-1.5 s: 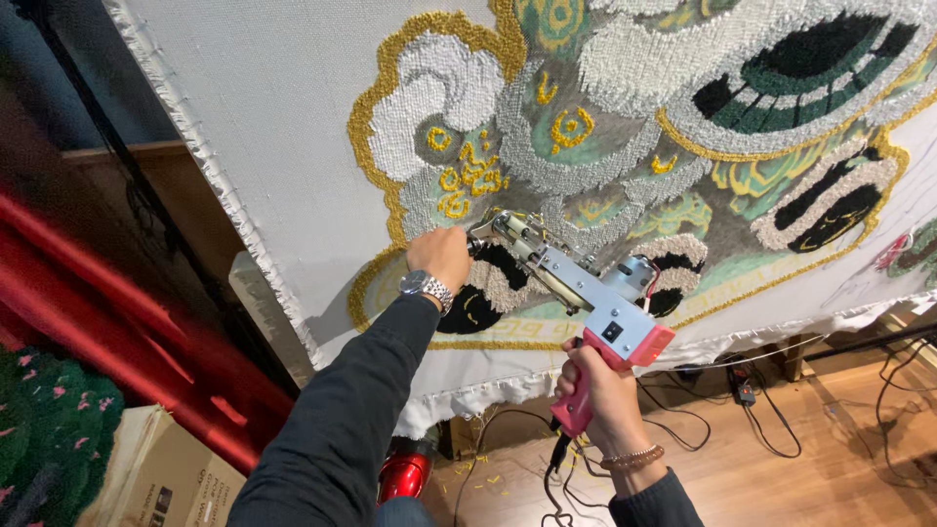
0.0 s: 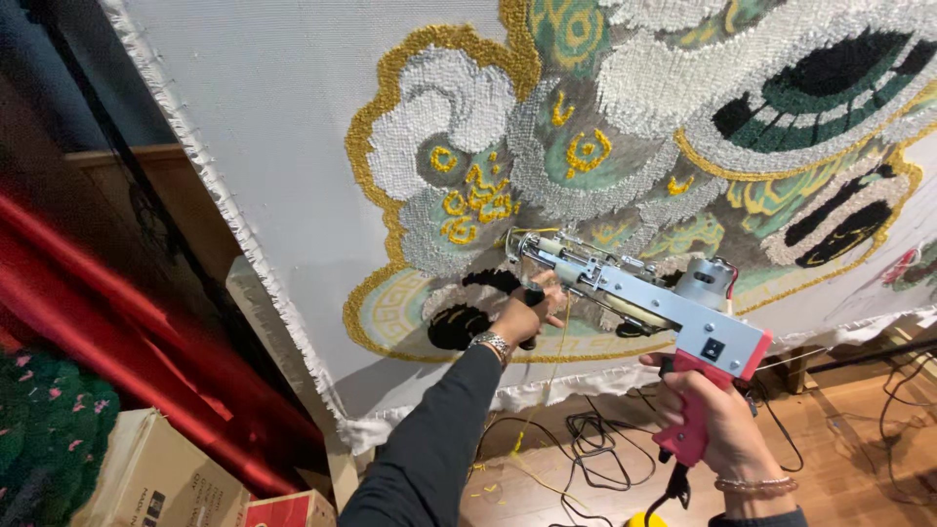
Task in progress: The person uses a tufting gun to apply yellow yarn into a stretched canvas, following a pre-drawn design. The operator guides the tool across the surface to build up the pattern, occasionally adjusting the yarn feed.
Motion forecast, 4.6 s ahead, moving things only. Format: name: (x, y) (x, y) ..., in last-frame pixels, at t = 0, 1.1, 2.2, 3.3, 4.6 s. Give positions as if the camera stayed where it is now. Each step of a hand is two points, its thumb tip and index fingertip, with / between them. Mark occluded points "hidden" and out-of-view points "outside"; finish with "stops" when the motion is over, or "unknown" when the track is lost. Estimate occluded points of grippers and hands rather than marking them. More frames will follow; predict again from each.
pink and silver tufting gun: (666, 313) (651, 321) (609, 304) (612, 298) (679, 326)
left hand: (561, 294)/(556, 278) (553, 316)/(554, 323) (523, 294)/(523, 300) (519, 281)/(517, 289) (572, 303)/(574, 308)
right hand: (671, 375)/(644, 360) (668, 389)/(640, 375) (606, 364)/(591, 351) (609, 364)/(597, 357) (695, 398)/(662, 380)

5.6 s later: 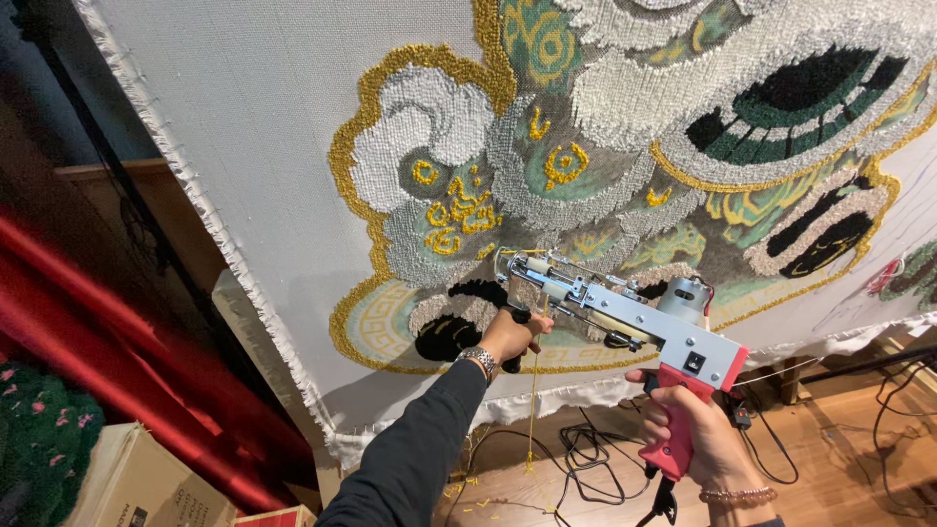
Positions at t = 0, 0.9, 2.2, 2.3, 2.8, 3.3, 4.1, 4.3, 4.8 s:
pink and silver tufting gun: (647, 322) (600, 299) (651, 318) (665, 323) (675, 344) (700, 351) (644, 354) (645, 358) (660, 357)
left hand: (549, 321)/(549, 330) (528, 292)/(531, 301) (557, 308)/(561, 316) (561, 313)/(563, 321) (548, 317)/(542, 288) (503, 283)/(480, 231) (547, 335)/(519, 303) (540, 336)/(521, 312) (552, 367)/(548, 368)
right hand: (659, 393)/(633, 379) (614, 369)/(601, 354) (678, 387)/(650, 371) (687, 392)/(662, 377) (682, 421)/(684, 446) (712, 433)/(687, 406) (666, 436)/(628, 411) (664, 433)/(630, 412) (681, 417)/(652, 414)

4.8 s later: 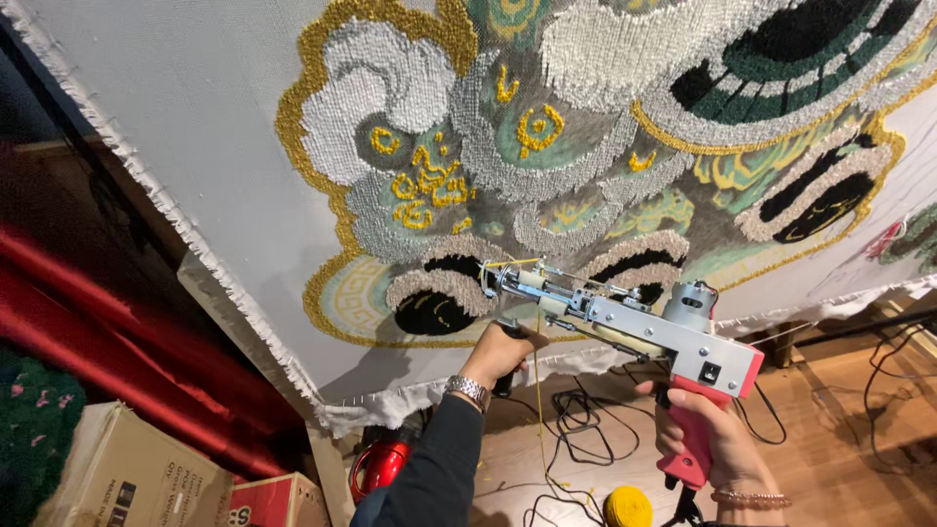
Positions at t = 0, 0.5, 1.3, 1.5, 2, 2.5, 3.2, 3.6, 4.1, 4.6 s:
pink and silver tufting gun: (653, 331) (671, 335) (650, 319) (652, 319) (658, 320) (656, 313) (650, 307) (651, 307) (656, 304) (633, 298)
left hand: (542, 342)/(539, 343) (552, 338)/(540, 342) (546, 308)/(524, 323) (547, 309)/(527, 324) (552, 311)/(530, 329) (550, 310)/(527, 326) (545, 299)/(519, 319) (543, 301)/(521, 319) (544, 301)/(521, 319) (527, 292)/(506, 305)
right hand: (673, 393)/(644, 389) (685, 402)/(652, 392) (661, 389)/(631, 374) (665, 390)/(635, 375) (674, 389)/(642, 377) (673, 383)/(641, 373) (661, 376)/(631, 365) (664, 377)/(631, 366) (668, 375)/(635, 363) (638, 367)/(611, 355)

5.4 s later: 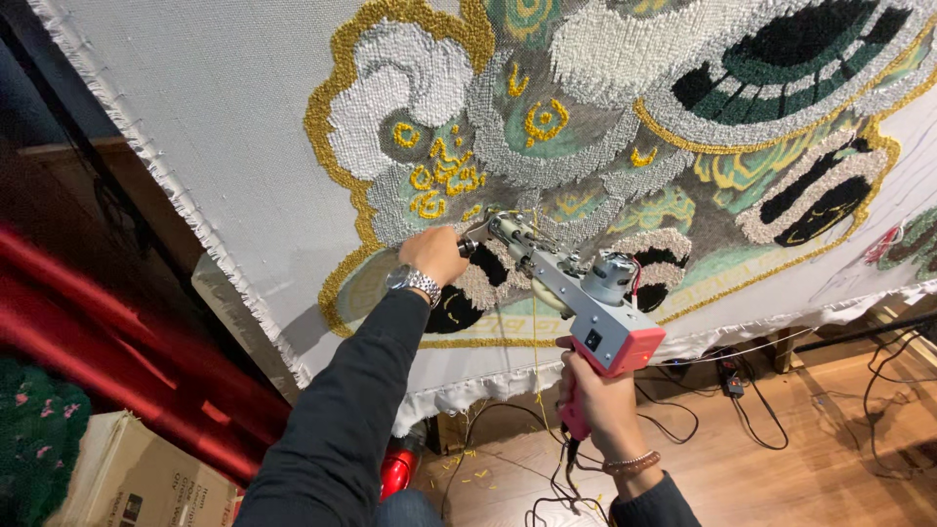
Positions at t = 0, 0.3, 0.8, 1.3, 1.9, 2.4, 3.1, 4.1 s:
pink and silver tufting gun: (578, 299) (581, 303) (585, 298) (656, 286) (669, 302) (661, 298) (656, 295) (597, 288)
left hand: (461, 260)/(452, 249) (464, 263)/(452, 250) (473, 262)/(464, 260) (559, 279)/(560, 276) (558, 301)/(565, 301) (546, 313)/(549, 320) (556, 301)/(549, 313) (511, 273)/(497, 287)
right hand: (568, 355)/(562, 345) (570, 360)/(567, 356) (582, 360)/(575, 350) (679, 356)/(653, 343) (690, 374)/(656, 357) (681, 368)/(649, 357) (675, 366)/(645, 355) (601, 351)/(590, 339)

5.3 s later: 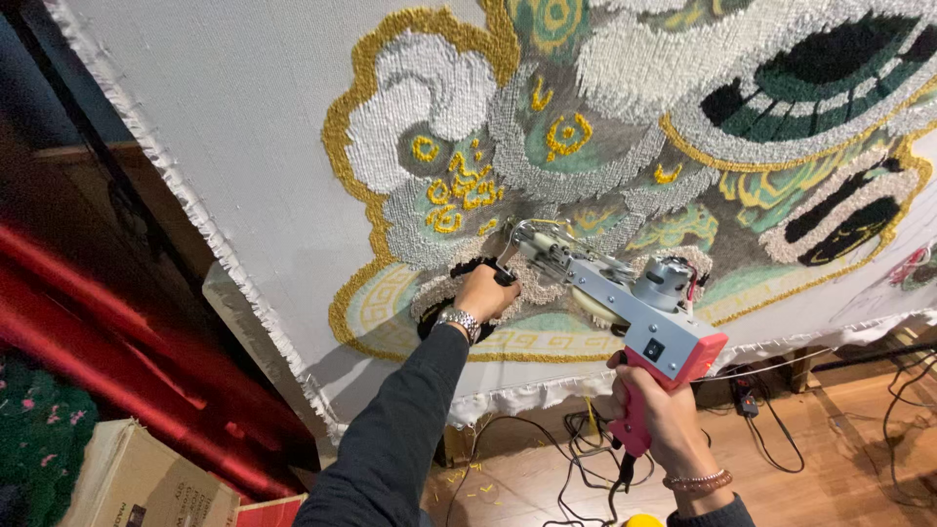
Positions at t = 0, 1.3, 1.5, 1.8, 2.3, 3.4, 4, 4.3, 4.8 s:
pink and silver tufting gun: (621, 305) (688, 320) (685, 316) (683, 312) (644, 300) (650, 299) (701, 318) (710, 323) (693, 317)
left hand: (521, 281)/(507, 294) (578, 315)/(584, 320) (574, 317)/(580, 321) (573, 312)/(578, 318) (565, 289)/(562, 295) (562, 285)/(560, 279) (597, 306)/(585, 288) (595, 300)/(597, 307) (585, 312)/(590, 317)
right hand: (623, 367)/(613, 363) (710, 395)/(672, 377) (706, 392)/(671, 376) (699, 386)/(665, 369) (654, 369)/(631, 354) (656, 369)/(640, 359) (723, 398)/(684, 380) (731, 403)/(690, 383) (717, 394)/(678, 377)

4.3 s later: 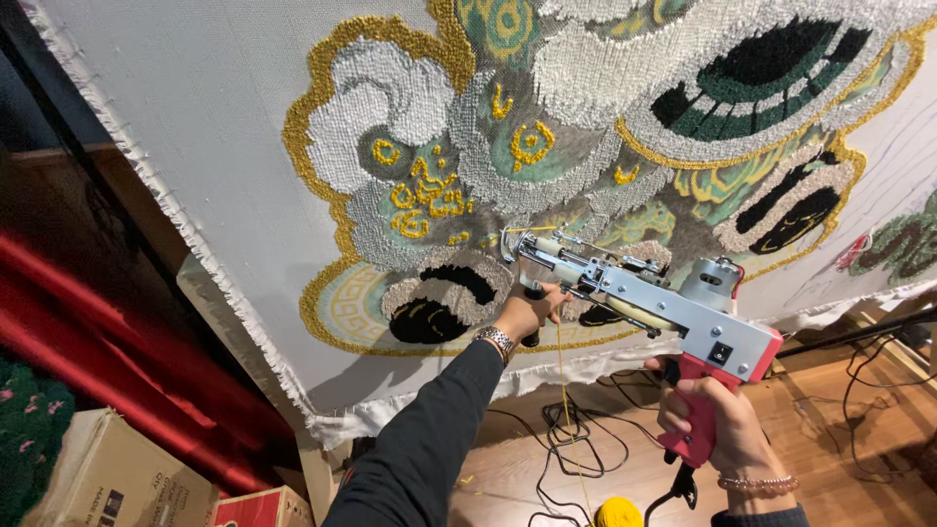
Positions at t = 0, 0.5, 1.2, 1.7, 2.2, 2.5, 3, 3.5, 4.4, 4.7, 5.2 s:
pink and silver tufting gun: (669, 307) (653, 302) (648, 301) (630, 291) (585, 289) (583, 291) (586, 287) (613, 286) (647, 299) (646, 298) (618, 287)
left hand: (564, 291)/(566, 297) (554, 302)/(559, 307) (556, 302)/(551, 315) (544, 290)/(538, 301) (502, 284)/(484, 295) (491, 275)/(478, 281) (490, 273)/(479, 279) (531, 278)/(523, 273) (551, 306)/(554, 312) (546, 313)/(550, 320) (539, 294)/(539, 290)
right hand: (687, 381)/(651, 365) (674, 373)/(640, 360) (667, 370)/(636, 358) (641, 359)/(619, 347) (595, 353)/(585, 340) (590, 352)/(583, 349) (594, 350)/(585, 345) (625, 352)/(607, 338) (670, 365)/(643, 354) (666, 365)/(637, 353) (632, 352)/(611, 342)

